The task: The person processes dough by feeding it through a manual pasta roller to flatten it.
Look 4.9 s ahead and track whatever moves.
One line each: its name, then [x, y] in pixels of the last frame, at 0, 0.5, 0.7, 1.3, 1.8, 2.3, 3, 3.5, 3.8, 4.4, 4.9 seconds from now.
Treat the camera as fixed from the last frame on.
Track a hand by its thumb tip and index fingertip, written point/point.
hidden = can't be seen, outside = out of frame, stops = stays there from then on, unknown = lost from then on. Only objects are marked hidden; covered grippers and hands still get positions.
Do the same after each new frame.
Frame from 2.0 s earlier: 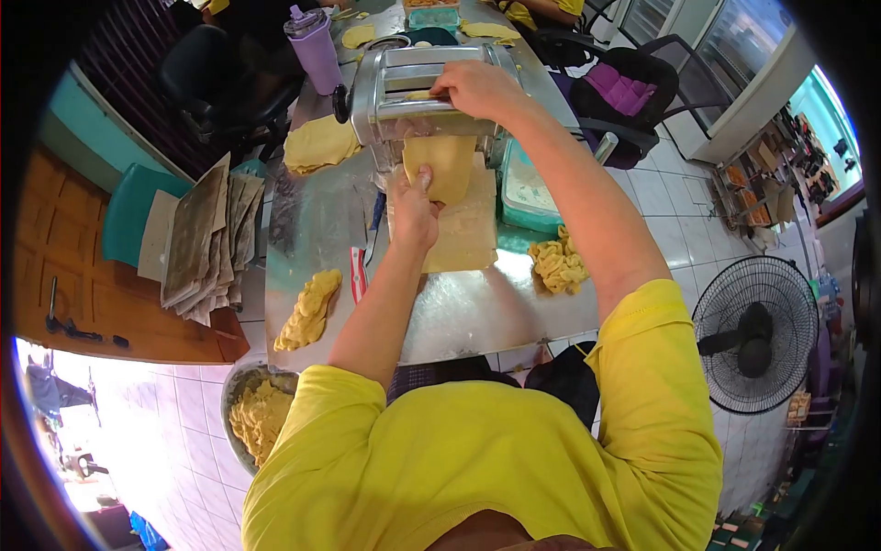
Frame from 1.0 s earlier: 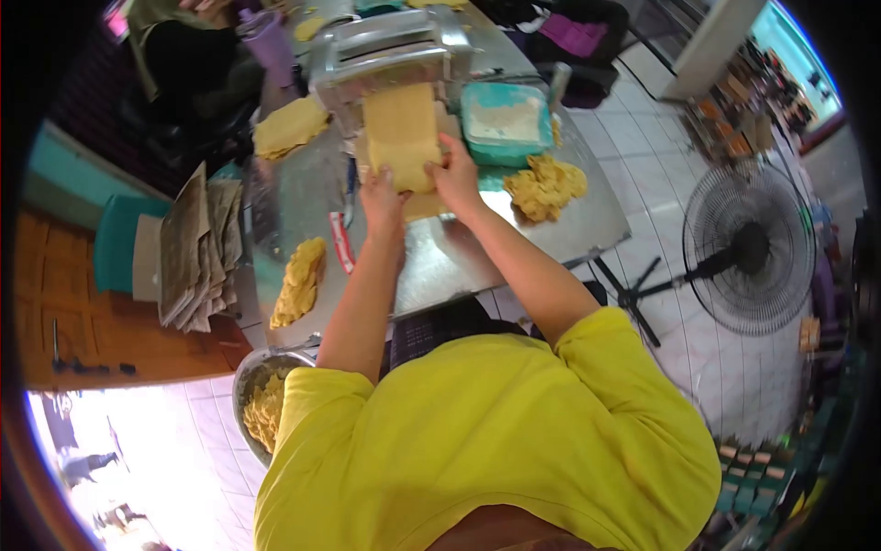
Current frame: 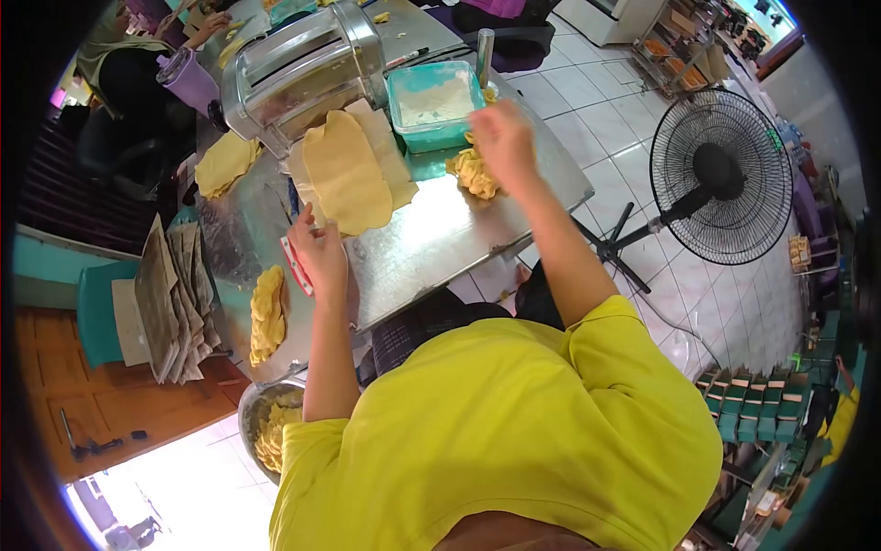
smaller flattened dough piece: hidden [515, 138] [529, 105] [292, 43] [299, 53] [297, 55] [297, 59] [299, 61] [288, 69] [298, 72] [331, 119]
left hand: [333, 224]/[311, 206] [340, 215]/[323, 198] [348, 205]/[336, 187] [275, 56]/[264, 51] [282, 71]/[280, 62] [285, 66]/[277, 65] [285, 63]/[286, 45] [278, 67]/[278, 60] [271, 82]/[263, 70] [309, 104]/[294, 107] [305, 117]/[298, 116]
right hand: [471, 121]/[477, 120] [518, 142]/[525, 137] [520, 103]/[528, 92] [299, 36]/[296, 20] [311, 51]/[308, 49] [305, 53]/[308, 50] [300, 60]/[302, 54] [298, 54]/[305, 50] [292, 55]/[295, 54] [300, 53]/[285, 58] [301, 53]/[298, 54]

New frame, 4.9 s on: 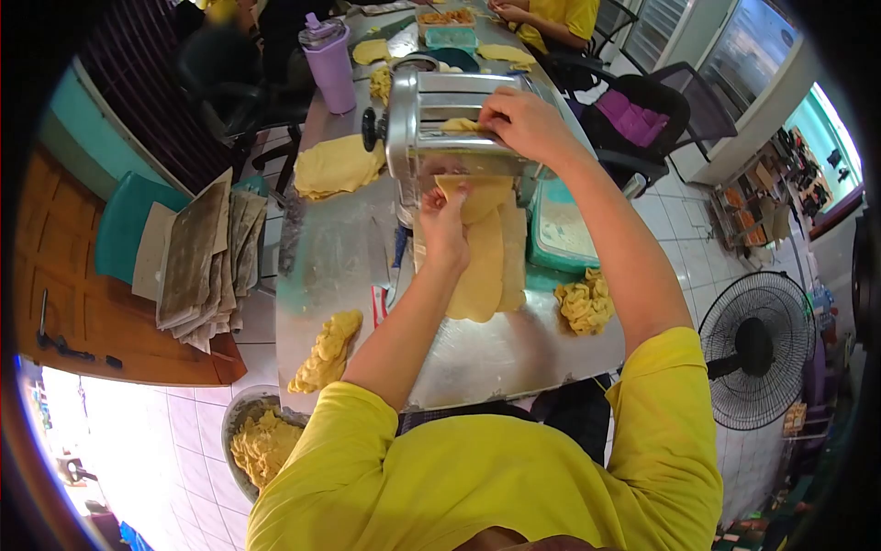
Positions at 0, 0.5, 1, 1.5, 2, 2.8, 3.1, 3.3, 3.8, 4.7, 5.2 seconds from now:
long flat dough sheet: [479, 264] [479, 264] [479, 264] [479, 264] [479, 264] hidden hidden hidden hidden [482, 266] [396, 306]
smaller flattened dough piece: [475, 194] [475, 204] [471, 210] [470, 230] [463, 257] [462, 264] [465, 258] [465, 258] [465, 258] [470, 256] [380, 257]
left hand: [462, 186]/[452, 179] [463, 211]/[465, 198] [458, 235]/[465, 218] [467, 269]/[462, 237] [463, 300]/[455, 273] [439, 312]/[409, 283] [423, 186]/[394, 162] [431, 176]/[412, 150] [430, 179]/[414, 163] [472, 288]/[456, 282] [374, 236]/[341, 206]
right hand: [491, 120]/[486, 118] [496, 123]/[481, 123] [501, 117]/[488, 114] [501, 115]/[490, 110] [501, 119]/[494, 108] [486, 224]/[483, 205] [532, 109]/[544, 81] [519, 113]/[531, 81] [524, 116]/[535, 86] stops

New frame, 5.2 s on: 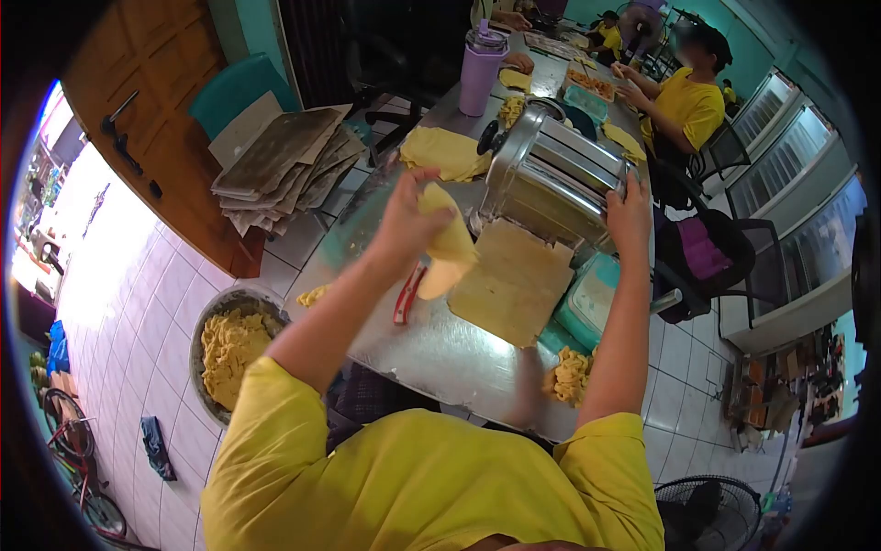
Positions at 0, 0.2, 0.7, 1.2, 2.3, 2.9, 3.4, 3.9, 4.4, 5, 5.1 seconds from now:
long flat dough sheet: [440, 269] [395, 181] hidden hidden hidden hidden hidden hidden hidden hidden hidden
smaller flattened dough piece: [447, 231] [410, 171] [449, 153] stops
left hand: [452, 213]/[440, 178] [430, 134]/[425, 104] [422, 138]/[432, 130] [379, 153]/[382, 134] [271, 369]/[279, 346] [274, 368]/[283, 349] [275, 373]/[288, 356] [288, 340]/[280, 326] [275, 365]/[275, 337] [286, 352]/[277, 339] [284, 346]/[275, 336]
right hand: [613, 192]/[629, 171] [615, 192]/[632, 172] [616, 194]/[632, 171] [617, 192]/[630, 178] [381, 291]/[376, 250] [305, 293]/[324, 279] [303, 291]/[320, 276] stops

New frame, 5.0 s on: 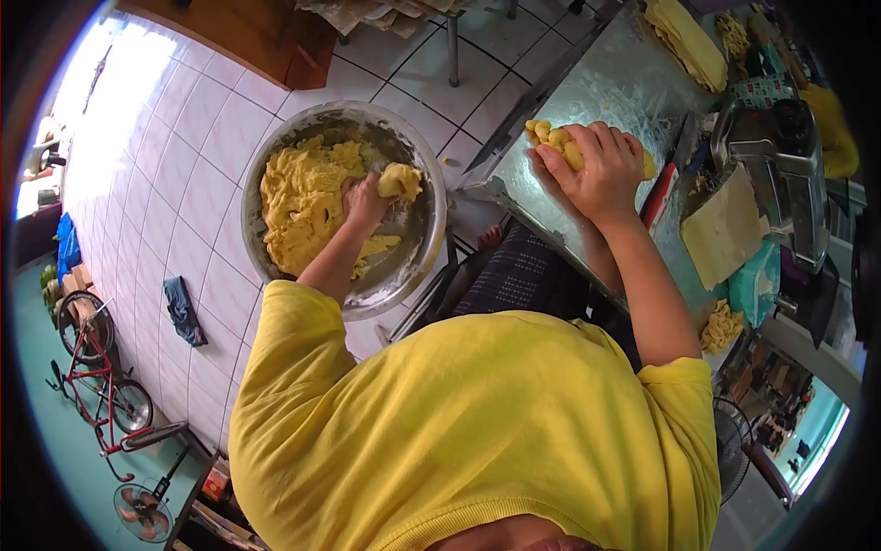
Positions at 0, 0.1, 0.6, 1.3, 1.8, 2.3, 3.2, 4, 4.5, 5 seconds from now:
thick lump of yellow dough: [396, 182] [395, 173] [347, 170] [330, 189] [359, 204] [371, 190] [384, 218] [702, 329] [708, 358] [711, 336]
left hand: [393, 199]/[380, 178] [394, 191]/[380, 176] [336, 168]/[348, 158] [304, 183]/[325, 160] [363, 222]/[348, 204] [364, 240]/[333, 202] [395, 223]/[369, 189] [688, 331]/[732, 317] [699, 368]/[734, 361] [699, 348]/[721, 329]
right hand: [544, 148]/[572, 139] [545, 149]/[572, 139] [543, 149]/[571, 138] [544, 149]/[570, 134] [383, 257]/[380, 211] [359, 226]/[357, 202] [389, 286]/[367, 237] [694, 353]/[717, 339] [732, 336]/[732, 324] [728, 340]/[728, 336]

